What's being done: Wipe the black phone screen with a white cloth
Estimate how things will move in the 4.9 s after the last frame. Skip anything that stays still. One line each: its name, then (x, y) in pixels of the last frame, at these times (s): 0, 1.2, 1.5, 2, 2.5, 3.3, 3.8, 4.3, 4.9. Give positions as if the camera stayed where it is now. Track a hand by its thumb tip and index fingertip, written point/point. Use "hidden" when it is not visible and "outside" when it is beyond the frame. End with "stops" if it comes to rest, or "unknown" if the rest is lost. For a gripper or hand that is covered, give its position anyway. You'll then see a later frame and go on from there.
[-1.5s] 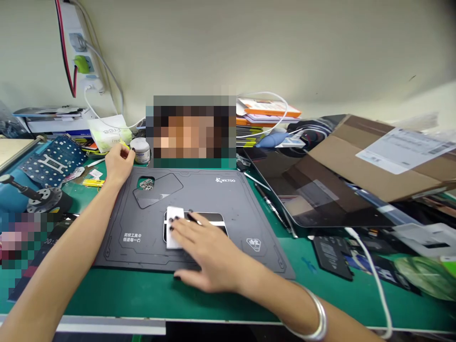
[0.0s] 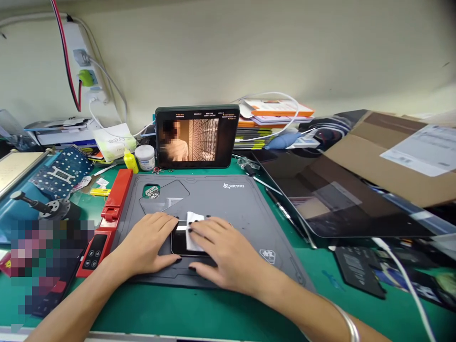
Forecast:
white cloth: (195, 230) (189, 227) (195, 228) (198, 246) (200, 226) (207, 225) (205, 237) (208, 239) (198, 235)
left hand: (177, 255)/(184, 225) (176, 256)/(179, 217) (176, 255)/(179, 217) (177, 254)/(179, 218) stops
right hand: (188, 270)/(184, 243) (185, 284)/(180, 239) (189, 273)/(186, 238) (200, 255)/(196, 260) (205, 237)/(197, 238) (205, 238)/(201, 247) (204, 242)/(201, 250) (206, 238)/(204, 246) (201, 241)/(200, 251)

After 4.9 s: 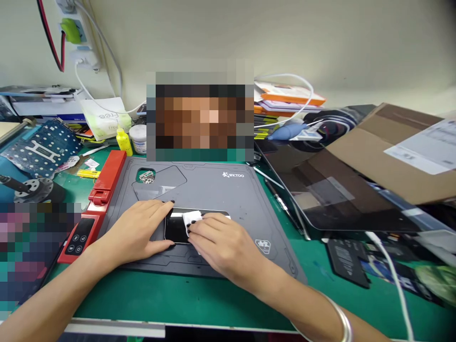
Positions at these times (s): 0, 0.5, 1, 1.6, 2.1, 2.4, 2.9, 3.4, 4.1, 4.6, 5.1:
white cloth: (192, 222) (199, 212) (199, 220) (200, 227) (206, 219) (201, 222) (188, 234) (184, 213) (182, 211) (174, 227) (182, 210)
right hand: (195, 229)/(193, 239) (200, 225)/(194, 232) (207, 232)/(201, 240) (207, 225)/(199, 232) (210, 223)/(201, 228) (203, 234)/(199, 241) (194, 239)/(187, 242) (181, 273)/(175, 226) (176, 274)/(172, 223) (178, 281)/(172, 239) (183, 267)/(179, 231)

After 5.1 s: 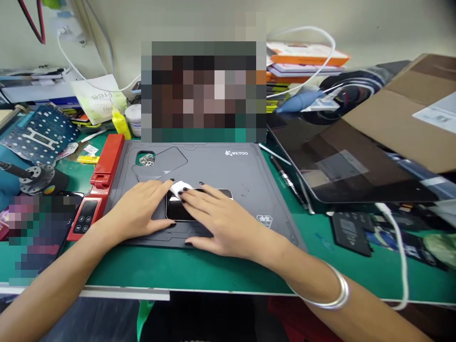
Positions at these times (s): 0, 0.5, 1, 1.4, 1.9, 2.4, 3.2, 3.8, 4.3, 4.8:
white cloth: (181, 190) (167, 199) (165, 200) (197, 194) (215, 191) (217, 197) (223, 200) (223, 200) (214, 197) (216, 206)
right hand: (183, 241)/(178, 209) (174, 259)/(164, 214) (177, 263)/(162, 213) (220, 249)/(199, 210) (229, 226)/(213, 212) (231, 220)/(219, 211) (202, 241)/(219, 253) unknown

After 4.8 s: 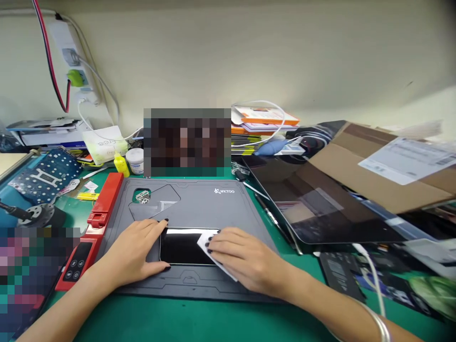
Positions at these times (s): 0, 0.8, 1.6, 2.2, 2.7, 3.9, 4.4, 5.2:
white cloth: (212, 247) (218, 241) (217, 248) (217, 250) (219, 241) (220, 240) (215, 256) (222, 241)

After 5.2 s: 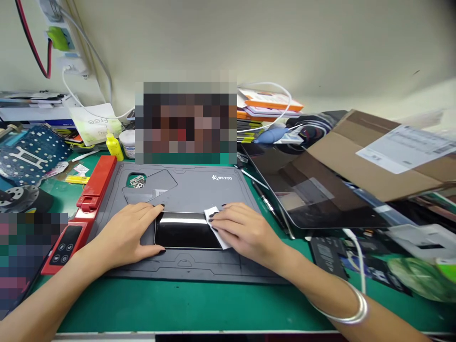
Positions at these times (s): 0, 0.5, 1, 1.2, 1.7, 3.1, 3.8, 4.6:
white cloth: (217, 226) (211, 240) (217, 224) (211, 236) (213, 231) (167, 225) (164, 227) (164, 230)
right hand: (216, 230)/(208, 235) (214, 234)/(207, 238) (217, 228)/(210, 233) (215, 233)/(208, 237) (214, 233)/(208, 238) (168, 236)/(159, 234) (163, 272)/(158, 236) (166, 282)/(158, 239)

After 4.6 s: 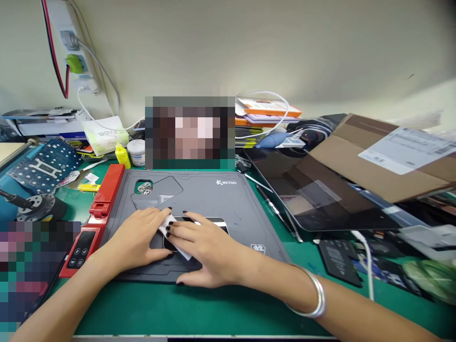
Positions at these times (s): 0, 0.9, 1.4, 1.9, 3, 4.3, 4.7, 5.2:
white cloth: (173, 234) (174, 235) (173, 232) (179, 230) (188, 236) (224, 240) (214, 242) (218, 231)
right hand: (178, 284)/(168, 242) (179, 248)/(170, 240) (172, 243)/(166, 235) (179, 239)/(175, 240) (191, 248)/(185, 241) (227, 248)/(218, 238) (215, 247)/(207, 241) (218, 238)/(211, 235)

